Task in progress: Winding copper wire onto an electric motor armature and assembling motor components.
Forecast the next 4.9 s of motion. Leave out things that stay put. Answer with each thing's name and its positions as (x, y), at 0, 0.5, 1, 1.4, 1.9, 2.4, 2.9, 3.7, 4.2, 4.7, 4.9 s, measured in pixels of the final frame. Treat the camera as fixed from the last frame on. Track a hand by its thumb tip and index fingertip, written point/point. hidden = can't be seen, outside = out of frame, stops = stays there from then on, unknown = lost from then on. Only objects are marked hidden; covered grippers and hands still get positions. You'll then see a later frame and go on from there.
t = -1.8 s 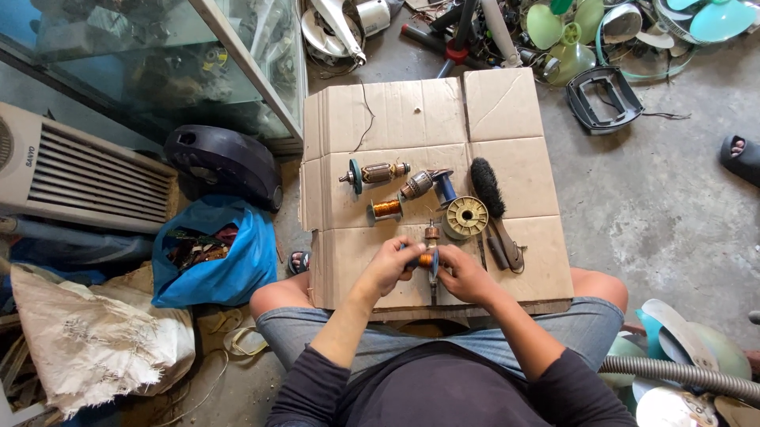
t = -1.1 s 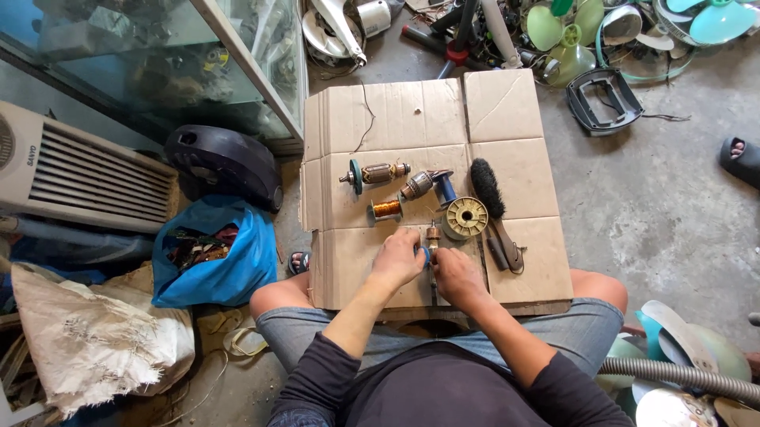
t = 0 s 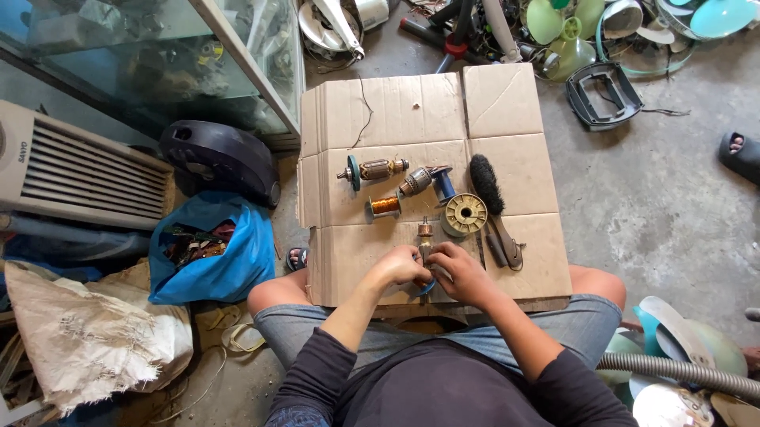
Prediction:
blue spool of copper wire: (423, 282) (421, 244) (414, 252) (418, 272) (414, 256) (414, 248) (400, 225) (420, 231) (423, 245) (413, 232) (418, 236)
left hand: (432, 281)/(417, 272) (431, 240)/(413, 240) (423, 247)/(407, 243) (424, 271)/(410, 261) (421, 251)/(405, 244) (420, 239)/(405, 236) (412, 219)/(390, 222) (424, 240)/(412, 232) (422, 237)/(415, 237) (418, 231)/(401, 226) (422, 237)/(407, 225)
right hand: (436, 274)/(429, 265) (437, 250)/(434, 244) (426, 272)/(434, 265) (443, 269)/(444, 263) (439, 252)/(436, 245) (435, 246)/(431, 238) (435, 272)/(437, 271) (436, 255)/(435, 254) (436, 246)/(432, 237) (423, 256)/(425, 255) (431, 256)/(429, 259)

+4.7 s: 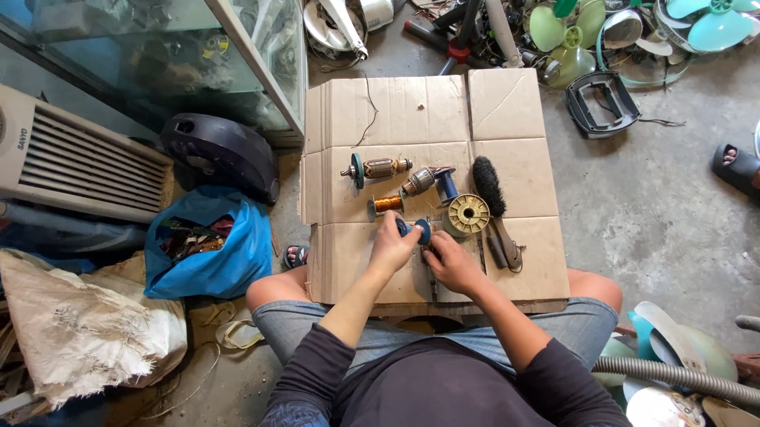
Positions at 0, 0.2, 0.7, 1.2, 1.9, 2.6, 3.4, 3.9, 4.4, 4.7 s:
blue spool of copper wire: (414, 230) (420, 234) (429, 271) (421, 234) (426, 237) (418, 229) (429, 264) (414, 224) (418, 231) (419, 237)
left hand: (420, 228)/(403, 223) (424, 234)/(409, 223) (433, 266)/(420, 266) (421, 226)/(414, 231) (427, 229)/(417, 234) (422, 220)/(413, 226) (427, 252)/(421, 257) (413, 217)/(406, 226) (418, 235)/(410, 228) (421, 243)/(414, 233)
right hand: (424, 254)/(427, 252) (432, 253)/(431, 256) (445, 258)/(442, 254) (433, 245)/(440, 231) (443, 246)/(436, 239) (433, 244)/(437, 232) (438, 250)/(441, 240) (432, 244)/(432, 226) (426, 248)/(432, 242) (428, 249)/(428, 246)

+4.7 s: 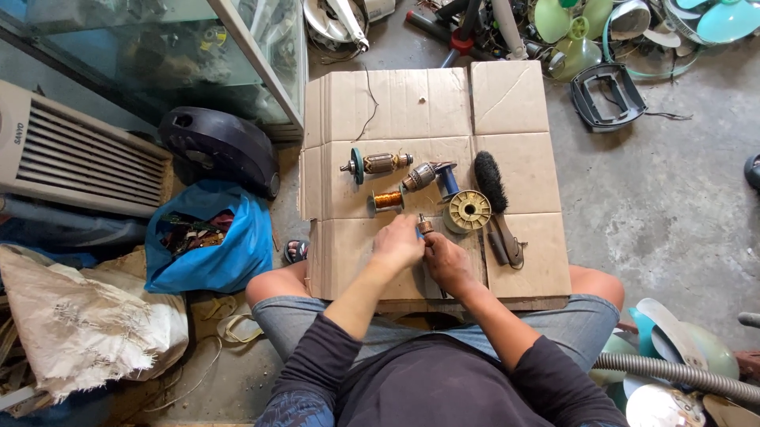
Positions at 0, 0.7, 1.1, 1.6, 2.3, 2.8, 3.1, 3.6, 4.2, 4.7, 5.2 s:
blue spool of copper wire: (418, 235) (420, 272) (425, 264) (428, 267) (424, 232) (411, 266) (421, 251) (419, 225) (422, 260) (432, 278) (434, 281)
left hand: (420, 241)/(413, 230) (429, 279)/(419, 273) (436, 268)/(426, 262) (440, 269)/(430, 264) (427, 223)/(417, 227) (414, 254)/(407, 255) (433, 252)/(418, 250) (422, 216)/(416, 224) (435, 262)/(421, 259) (442, 283)/(429, 248) (441, 285)/(435, 253)
right hand: (427, 248)/(427, 244) (435, 264)/(439, 243) (442, 262)/(438, 259) (449, 251)/(447, 250) (432, 244)/(433, 239) (425, 263)/(426, 260) (432, 247)/(429, 242) (434, 243)/(439, 227) (440, 240)/(445, 237) stops

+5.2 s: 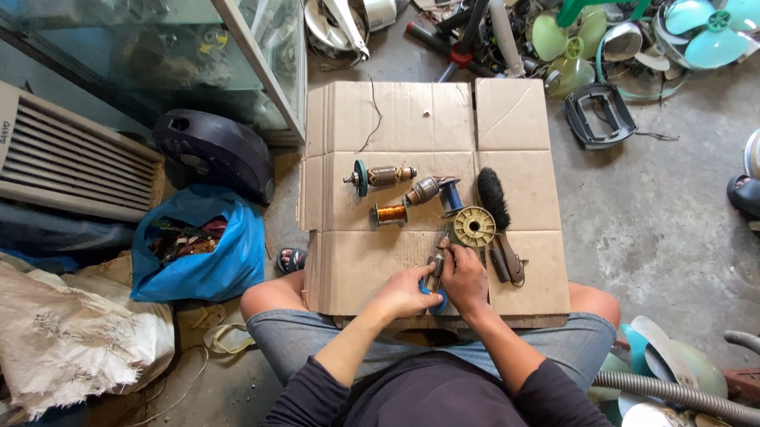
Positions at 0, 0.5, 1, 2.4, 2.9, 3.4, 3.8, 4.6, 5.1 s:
blue spool of copper wire: (433, 295) (432, 294) (429, 291) (441, 269) (425, 274) (425, 276) (436, 274) (411, 248) (396, 237)
left hand: (441, 299)/(434, 267) (438, 300)/(433, 269) (438, 296)/(432, 273) (452, 275)/(434, 269) (433, 280)/(429, 274) (426, 264)/(429, 265) (441, 276)/(437, 268) (416, 259)/(410, 241) (399, 251)/(390, 230)
right hand: (445, 252)/(449, 248) (451, 258)/(457, 261) (449, 252)/(449, 249) (452, 280)/(451, 285) (441, 284)/(439, 282) (441, 283)/(438, 279) (439, 282)/(433, 284) (434, 278)/(430, 280) (436, 274)/(450, 263)

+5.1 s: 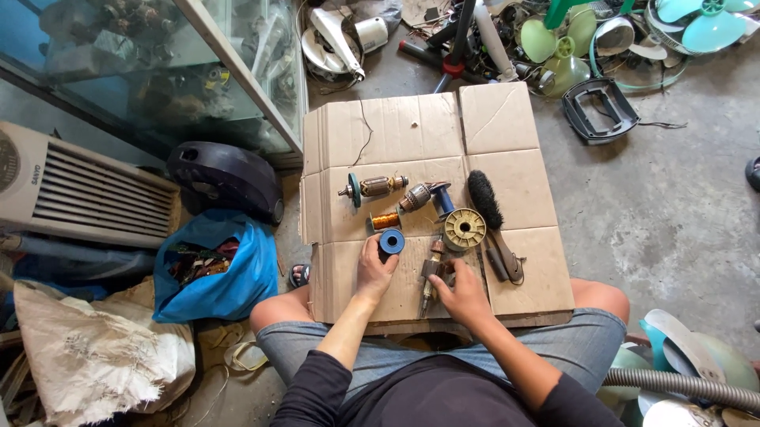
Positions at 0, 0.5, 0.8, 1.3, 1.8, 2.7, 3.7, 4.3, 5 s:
green spool of copper wire: (385, 221) (385, 221) (385, 221) (385, 221) (385, 220) (386, 220) (408, 259) (412, 318) (429, 321)
bare motor armature with long shaft: (432, 268) (432, 269) (437, 273) (449, 283) (440, 265) (414, 274) stops
left hand: (397, 258)/(386, 238) (397, 258)/(378, 230) (404, 261)/(393, 232) (431, 236)/(431, 236) (400, 215)/(404, 199) (379, 223)/(363, 211) (405, 273)/(397, 252) (400, 334)/(413, 310) (415, 328)/(427, 316)
right hand: (433, 278)/(447, 267) (422, 281)/(444, 266) (430, 290)/(445, 267) (447, 304)/(455, 277) (434, 282)/(448, 259) (417, 240)/(417, 232) (405, 277)/(417, 219) (451, 306)/(444, 305) (450, 310)/(447, 306)

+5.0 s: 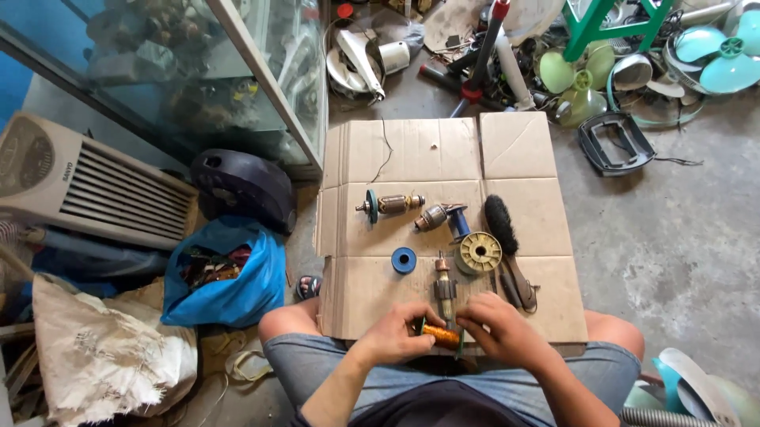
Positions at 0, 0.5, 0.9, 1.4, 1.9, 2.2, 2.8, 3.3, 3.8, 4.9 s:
blue spool of copper wire: (404, 260) (404, 260) (404, 260) (404, 260) (404, 260) (404, 260) (404, 260) (404, 260) (426, 262) (444, 298)
green spool of copper wire: (442, 336) (456, 326) (446, 316) (420, 287) (382, 241) (389, 242) stops
bare motor armature with long shaft: (444, 288) (444, 288) (444, 288) (444, 288) (444, 286) (439, 269) (443, 255) stops
left hand: (427, 342)/(439, 330) (448, 343)/(459, 312) (440, 330)/(446, 304) (423, 290)/(423, 274) (388, 250)/(380, 235) (392, 255)/(386, 237) (389, 262)/(374, 237) (407, 274)/(404, 269) (413, 275)/(423, 248) (428, 321)/(421, 275)
right hand: (463, 326)/(460, 322) (472, 299)/(465, 304) (455, 295)/(450, 298) (470, 281)/(461, 287) (428, 308)/(459, 279) (426, 281)/(453, 266) (439, 296)/(457, 271) (460, 316)/(468, 294) (456, 326)/(458, 306) (457, 313)/(451, 294)

